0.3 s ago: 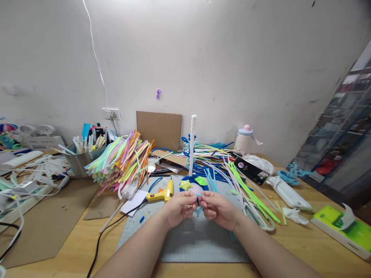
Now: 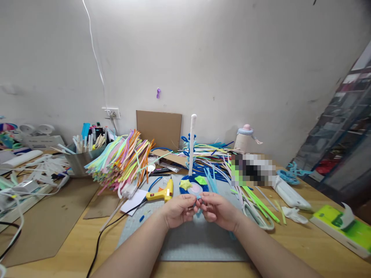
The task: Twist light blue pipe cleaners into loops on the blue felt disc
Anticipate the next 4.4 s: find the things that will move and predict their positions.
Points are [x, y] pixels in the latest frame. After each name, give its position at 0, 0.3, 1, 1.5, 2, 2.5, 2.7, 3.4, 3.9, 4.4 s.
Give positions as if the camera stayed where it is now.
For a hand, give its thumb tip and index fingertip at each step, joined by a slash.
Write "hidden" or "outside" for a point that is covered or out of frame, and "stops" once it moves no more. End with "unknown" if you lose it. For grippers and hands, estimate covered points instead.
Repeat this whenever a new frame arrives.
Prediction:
light blue pipe cleaner loop: [198, 205] [198, 206] [197, 206] [196, 205] [196, 203] [195, 197] [196, 197] [195, 191] [189, 193] [189, 194]
left hand: [198, 198]/[200, 204] [197, 197]/[199, 204] [195, 195]/[196, 202] [195, 194]/[188, 204] [195, 195]/[189, 203] [190, 189]/[187, 198] [187, 185]/[190, 194] [192, 190]/[194, 192] [197, 194]/[194, 193] [196, 195]/[192, 197]

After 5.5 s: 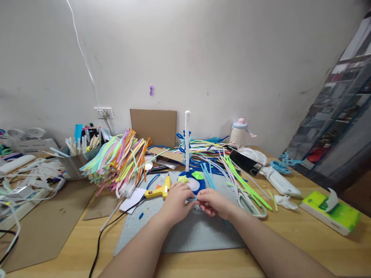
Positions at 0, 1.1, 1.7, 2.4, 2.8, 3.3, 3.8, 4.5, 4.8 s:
light blue pipe cleaner loop: [193, 201] hidden [203, 216] [206, 218] stops
white-handled scissors: [249, 202] [258, 193] [232, 204] [213, 197] [212, 197] [210, 198] [210, 196] [216, 194] [208, 197]
left hand: [199, 204]/[196, 201] [204, 219]/[201, 220] [203, 229]/[208, 221] [205, 229]/[209, 225] [205, 230]/[208, 226] [206, 229]/[207, 227] [205, 230]/[207, 227] stops
right hand: [195, 196]/[198, 204] [264, 195]/[259, 198] [244, 208]/[227, 195] [210, 196]/[208, 196] [209, 196]/[208, 198] [208, 197]/[207, 198] [208, 196]/[207, 196] [209, 195]/[207, 192] [207, 196]/[206, 196]

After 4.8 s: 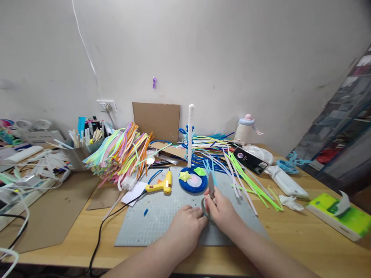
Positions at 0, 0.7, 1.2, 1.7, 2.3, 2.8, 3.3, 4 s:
light blue pipe cleaner loop: [207, 216] [207, 215] [201, 204] [189, 192] [193, 184] [194, 192] [193, 196] [192, 191]
white-handled scissors: [209, 195] [215, 194] [244, 185] [246, 190] stops
left hand: [206, 227]/[206, 226] [206, 226]/[208, 226] [201, 194]/[202, 200] [192, 183]/[191, 190] [188, 181]/[193, 183] [188, 183]/[191, 191] [191, 188]/[187, 198] [187, 180]/[189, 190]
right hand: [209, 194]/[207, 194] [212, 189]/[210, 190] [236, 179]/[238, 180] [193, 192]/[195, 198] [197, 186]/[200, 194] [201, 184]/[198, 190] [196, 190]/[202, 200] [198, 184]/[201, 195]

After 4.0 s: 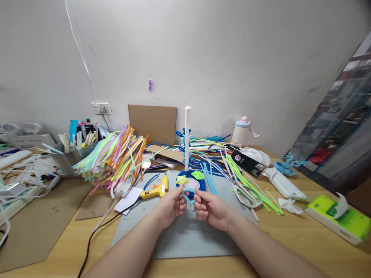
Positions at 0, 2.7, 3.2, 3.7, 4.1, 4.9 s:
light blue pipe cleaner loop: [190, 197] [193, 192] [193, 192] [198, 186] [193, 196] [192, 197]
right hand: [196, 188]/[200, 201] [196, 188]/[197, 195] [196, 190]/[198, 195] [198, 189]/[200, 192] [191, 205]/[197, 206] [191, 199]/[193, 197]

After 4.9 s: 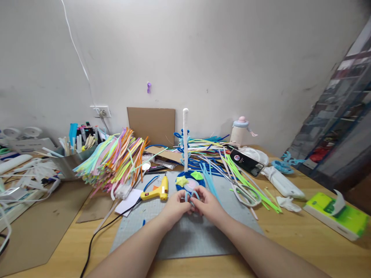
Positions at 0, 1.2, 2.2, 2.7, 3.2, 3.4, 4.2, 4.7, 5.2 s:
left hand: [193, 207]/[191, 202] [189, 195]/[188, 197] [188, 192]/[186, 195] [191, 194]/[187, 199] [191, 194]/[188, 199] [191, 195]/[190, 200] [193, 195]/[190, 197] [190, 195]/[185, 196] [192, 195]/[188, 196]

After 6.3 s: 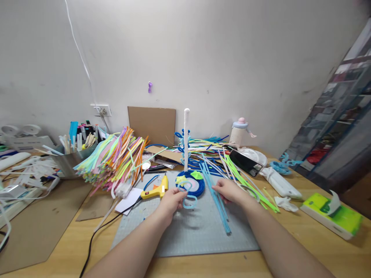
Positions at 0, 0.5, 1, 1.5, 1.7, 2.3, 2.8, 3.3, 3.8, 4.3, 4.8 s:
light blue pipe cleaner loop: [188, 202] [187, 212] stops
long light blue pipe cleaner: [216, 193] [213, 178] [222, 172] [230, 178] [210, 200] [209, 214] [192, 195] [192, 193] [193, 195] [216, 225] [214, 230]
left hand: [190, 192]/[186, 195] [186, 202]/[188, 193] [195, 195]/[192, 197] [192, 194]/[190, 196] [188, 191]/[190, 192] [188, 192]/[189, 191] [196, 197]/[190, 197] [197, 196]/[194, 195] [196, 193]/[191, 195] [192, 196]/[193, 199] [190, 191]/[189, 191]
right hand: [212, 189]/[218, 192] [214, 172]/[215, 176] [207, 178]/[208, 179] [201, 192]/[196, 191] [198, 193]/[195, 193] [193, 196]/[193, 198] [195, 197]/[192, 197] [194, 195]/[197, 194] [191, 195]/[194, 197] [191, 196]/[195, 199] [195, 192]/[192, 196]

